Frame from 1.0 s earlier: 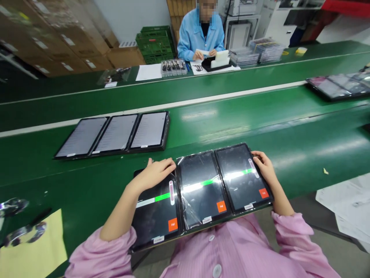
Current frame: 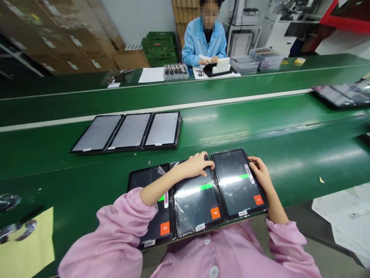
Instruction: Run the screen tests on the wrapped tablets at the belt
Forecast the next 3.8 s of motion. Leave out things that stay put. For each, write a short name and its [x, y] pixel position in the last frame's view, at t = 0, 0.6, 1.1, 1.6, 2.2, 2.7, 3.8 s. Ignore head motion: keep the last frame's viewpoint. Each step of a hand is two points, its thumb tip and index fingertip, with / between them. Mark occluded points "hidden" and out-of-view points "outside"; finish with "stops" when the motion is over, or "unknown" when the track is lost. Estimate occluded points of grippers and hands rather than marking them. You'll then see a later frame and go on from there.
tray of three wrapped tablets: [195, 198] [190, 201] [192, 194] [172, 201] [191, 195] [193, 195] [192, 200]
left hand: [205, 174]/[211, 168] [206, 175]/[211, 162] [118, 221]/[123, 215] [127, 232]/[126, 231] [120, 234]/[131, 226] [111, 231]/[128, 229] [167, 178]/[169, 174]
right hand: [249, 162]/[247, 159] [249, 163]/[248, 159] [250, 163]/[249, 159] [250, 163]/[250, 160] [213, 209]/[204, 206] [226, 222]/[222, 210] [247, 159]/[245, 155]

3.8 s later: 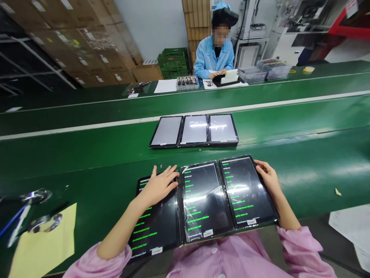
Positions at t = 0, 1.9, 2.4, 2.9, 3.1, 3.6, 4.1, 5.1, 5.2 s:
tray of three wrapped tablets: [204, 200] [197, 177] [177, 125] [190, 126] stops
tray of three wrapped tablets: [194, 130] hidden hidden [218, 194] [202, 194] stops
left hand: [178, 181]/[179, 177] [206, 201]/[219, 190] [205, 150]/[201, 140] [155, 195]/[160, 199] [135, 204]/[136, 199] [189, 208]/[184, 192] [167, 209]/[156, 194] [155, 220]/[146, 203] [158, 221]/[148, 202]

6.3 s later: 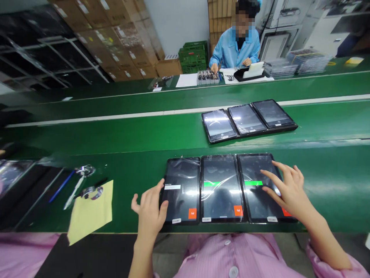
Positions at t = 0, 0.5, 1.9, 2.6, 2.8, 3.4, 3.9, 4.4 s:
left hand: [164, 196]/[164, 180] [195, 176]/[197, 159] [191, 161]/[189, 155] [206, 149]/[197, 159] [203, 143]/[195, 158] [236, 146]/[229, 156] [235, 158]/[235, 151] [225, 157]/[222, 154]
right hand: [265, 183]/[260, 172] [226, 172]/[226, 160] [229, 170]/[226, 157] [282, 138]/[272, 143] [273, 134]/[266, 142] [262, 146]/[261, 152] [258, 139]/[260, 153] [257, 159]/[263, 157]

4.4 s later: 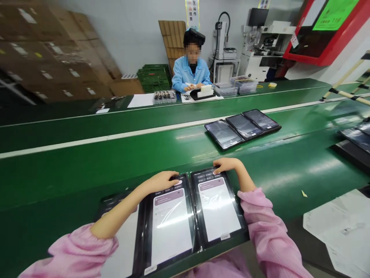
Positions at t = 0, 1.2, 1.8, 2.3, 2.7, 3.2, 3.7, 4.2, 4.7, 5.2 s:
left hand: [180, 179]/[180, 175] outside/[121, 245] [130, 262]/[121, 232] [116, 258]/[110, 234] [140, 216]/[148, 205] [147, 196]/[149, 185] [150, 201]/[148, 187] [148, 198]/[149, 188] [183, 195]/[191, 182] [184, 197]/[193, 187]
right hand: [212, 174]/[218, 170] [197, 253]/[186, 226] [202, 219]/[197, 199] [200, 217]/[204, 198] [233, 197]/[232, 184] [230, 178]/[231, 176] [230, 178]/[233, 179] [231, 179]/[231, 176] stops

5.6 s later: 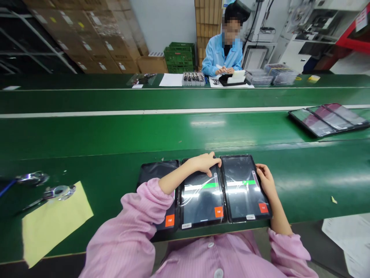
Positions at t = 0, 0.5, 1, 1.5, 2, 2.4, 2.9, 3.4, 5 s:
left hand: [210, 176]/[219, 167] [162, 168]/[161, 156] [135, 225]/[129, 224] [136, 222]/[131, 223] [167, 231]/[165, 222] [189, 226]/[181, 209] [190, 227]/[185, 202] [189, 227]/[184, 203] [178, 162]/[180, 161]
right hand: [256, 168]/[255, 166] [257, 168]/[255, 166] [257, 168]/[256, 167] [258, 169]/[257, 166] [229, 225]/[228, 206] [228, 219]/[228, 205] [227, 220]/[227, 206] [227, 219]/[228, 205] [255, 164]/[253, 163]

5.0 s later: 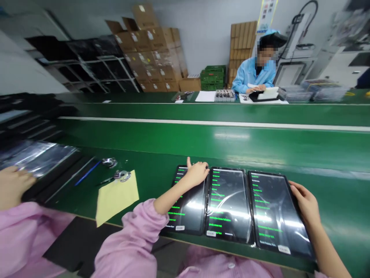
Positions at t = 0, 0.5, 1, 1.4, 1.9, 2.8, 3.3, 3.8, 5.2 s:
tray of three wrapped tablets: [228, 205] [228, 205] [228, 205] [228, 205] [228, 205] [230, 198] [230, 163] stops
left hand: [207, 168]/[208, 167] [210, 173]/[209, 168] [207, 172]/[208, 171] [222, 174]/[229, 165] [245, 185]/[245, 174] [156, 184]/[166, 178] [169, 149]/[182, 149] [181, 156]/[180, 154] [178, 159]/[179, 160]

